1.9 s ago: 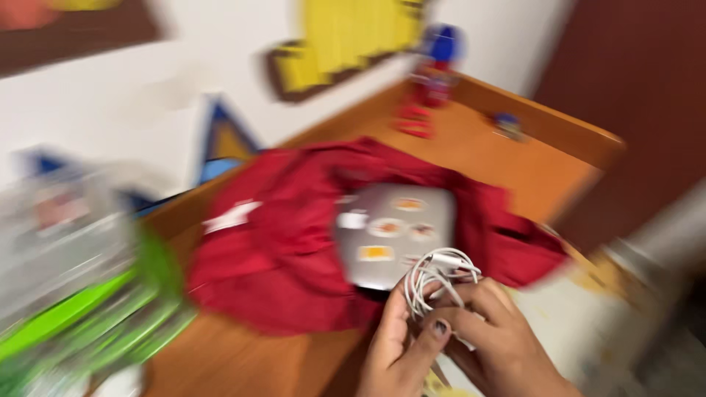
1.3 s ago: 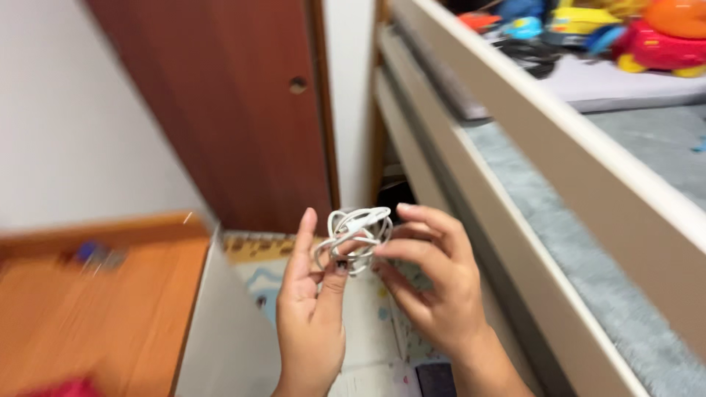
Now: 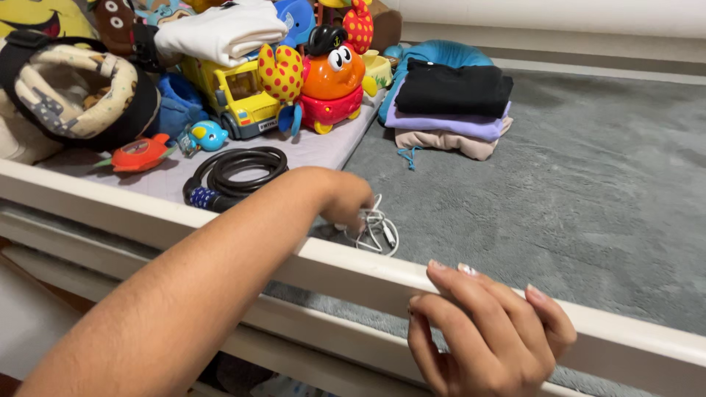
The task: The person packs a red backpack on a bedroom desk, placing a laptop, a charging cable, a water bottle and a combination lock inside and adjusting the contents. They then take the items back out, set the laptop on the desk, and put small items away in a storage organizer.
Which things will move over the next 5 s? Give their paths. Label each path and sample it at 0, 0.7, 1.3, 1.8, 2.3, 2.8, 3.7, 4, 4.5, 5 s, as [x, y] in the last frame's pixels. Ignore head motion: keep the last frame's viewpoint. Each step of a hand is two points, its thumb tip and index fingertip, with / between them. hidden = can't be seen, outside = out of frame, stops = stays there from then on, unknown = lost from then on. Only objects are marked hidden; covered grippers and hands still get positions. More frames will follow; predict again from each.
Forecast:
left hand: [352, 231]/[359, 220] [302, 298]/[302, 235] outside unknown
right hand: [421, 305]/[424, 307] [277, 357]/[272, 345] unknown

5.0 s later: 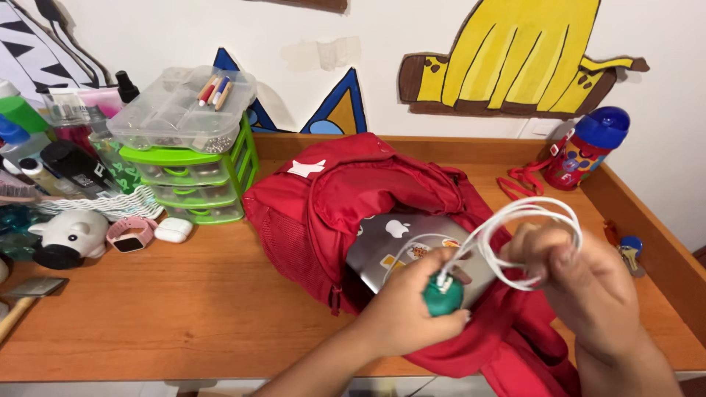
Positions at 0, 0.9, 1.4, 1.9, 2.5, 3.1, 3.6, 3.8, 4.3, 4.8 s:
green dinosaur charger with white cable: [443, 293] [239, 283] [315, 356] [332, 254] [329, 211] [294, 262] [305, 354] [256, 350] [267, 198] [285, 351]
left hand: [467, 319]/[465, 267] [219, 249]/[247, 252] [327, 307]/[339, 333] [285, 217]/[306, 207] [344, 262]/[344, 254] [237, 201]/[270, 227] [339, 358]/[332, 358] [246, 289]/[250, 333] [256, 190]/[266, 182] [259, 288]/[271, 328]
right hand: [568, 254]/[539, 280] [618, 287]/[634, 282] [380, 323]/[382, 307] [347, 327]/[359, 302] [349, 360]/[353, 340] [378, 281]/[368, 274] [381, 311]/[395, 302] [418, 320]/[410, 308] [348, 395]/[330, 374] [384, 337]/[384, 308]

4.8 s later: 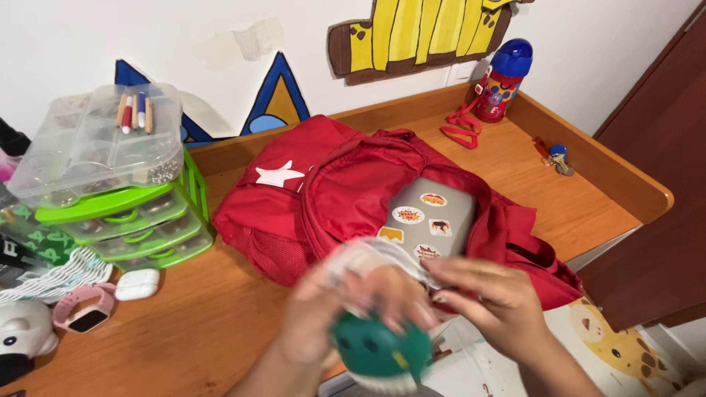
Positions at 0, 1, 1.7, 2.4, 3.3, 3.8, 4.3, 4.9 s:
red backpack with white star: [359, 204] [359, 204] [359, 204] [359, 204] [359, 204] [359, 204] [359, 204] [375, 179]
green dinosaur charger with white cable: [379, 342] [438, 386] [447, 347] [442, 360] [572, 184] [504, 132] [513, 132] [513, 132]
left hand: [356, 290]/[376, 323] [463, 364]/outside [458, 299]/[464, 322] [473, 299]/[474, 307] [468, 285]/[459, 234] [428, 255]/[420, 235] [416, 238]/[406, 212] [367, 184]/[384, 152]
right hand: [444, 296]/[437, 271] [464, 321]/[441, 314] [497, 326]/[511, 316] [502, 335]/[483, 334] [563, 199]/[595, 169] [498, 137]/[517, 118] [502, 114]/[518, 91] [381, 171]/[383, 171]

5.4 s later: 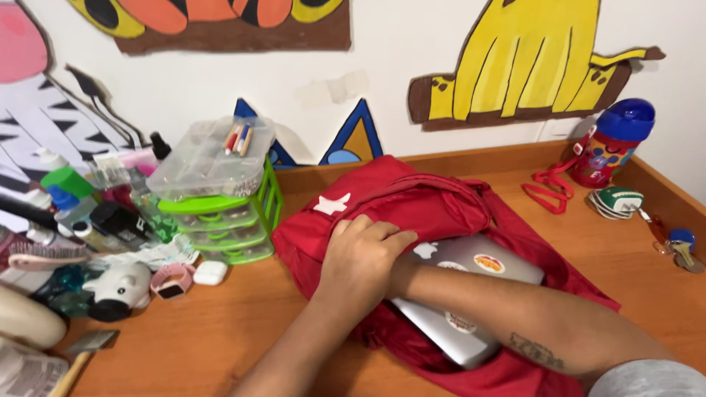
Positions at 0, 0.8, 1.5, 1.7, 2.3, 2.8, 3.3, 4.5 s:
red backpack with white star: [408, 237] [401, 258] [375, 252] [373, 242] [396, 266] [389, 234] [380, 246] [423, 282]
silver laptop with stickers: [463, 281] [465, 292] [470, 304] [506, 327] outside outside [656, 321] [622, 302]
left hand: [394, 251]/[412, 235] [448, 328]/[467, 306] [428, 379]/[432, 319] [406, 370]/[406, 303] outside/[535, 336] [386, 297]/[404, 263] [402, 346]/[423, 335] [428, 308]/[427, 245]
right hand: [354, 273]/[340, 263] [519, 329]/[531, 257] [511, 340]/[488, 315] outside/[575, 396] outside outside outside outside

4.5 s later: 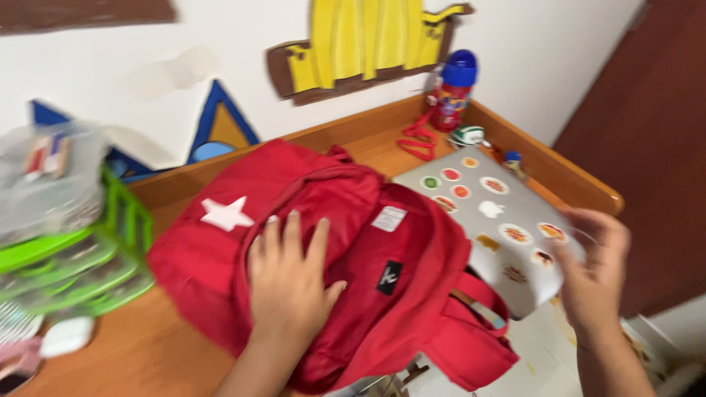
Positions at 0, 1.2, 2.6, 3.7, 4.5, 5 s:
red backpack with white star: [325, 259] [320, 251] [295, 255] [289, 203] stops
white laptop power adapter with cord: hidden hidden [270, 236] [291, 330] [209, 255] [290, 319]
left hand: [336, 283]/[317, 224] [314, 288]/[282, 235] [212, 239]/[199, 200] [346, 356]/[352, 239] [251, 241]/[272, 220] [278, 294]/[325, 265]
right hand: [549, 243]/[575, 214] [288, 172]/[287, 183] [241, 267]/[243, 262] [419, 264]/[376, 277] [344, 346]/[314, 292] [386, 258]/[367, 250]

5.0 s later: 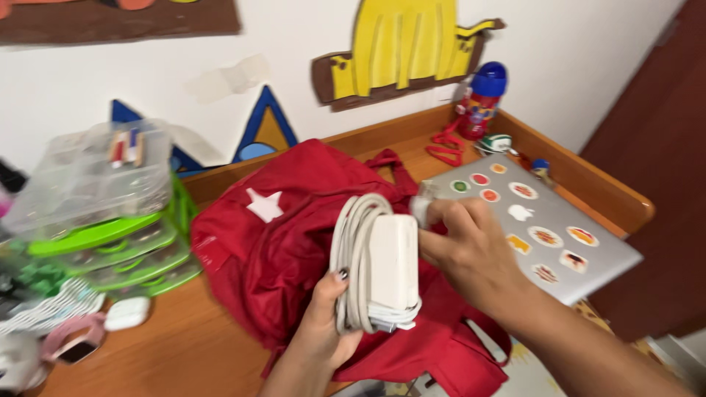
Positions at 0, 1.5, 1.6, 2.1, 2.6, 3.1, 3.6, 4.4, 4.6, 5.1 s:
red backpack with white star: [314, 259] [314, 259] [314, 259] [314, 259] [314, 259] [367, 258] [351, 259] [348, 214] stops
white laptop power adapter with cord: [381, 265] [447, 117] [451, 116] [446, 117] [461, 133] [461, 133] [461, 133] hidden hidden hidden
small clear bottle with red cap: hidden hidden hidden hidden hidden hidden hidden [334, 209] [241, 268] outside
left hand: [337, 269]/[375, 249] [404, 255]/[394, 235] [404, 257]/[394, 236] [420, 263]/[399, 225] [347, 251]/[334, 223] [267, 194]/[282, 167] [248, 229]/[252, 198] [344, 275]/[315, 232] [250, 302]/[217, 262] outside/[16, 383]
right hand: [433, 244]/[417, 235] [428, 141]/[454, 107] [429, 139]/[461, 104] [434, 133]/[451, 104] [397, 304]/[379, 295] [377, 323]/[344, 304] [316, 262]/[317, 260] [341, 207]/[322, 217] [250, 286]/[233, 271] outside

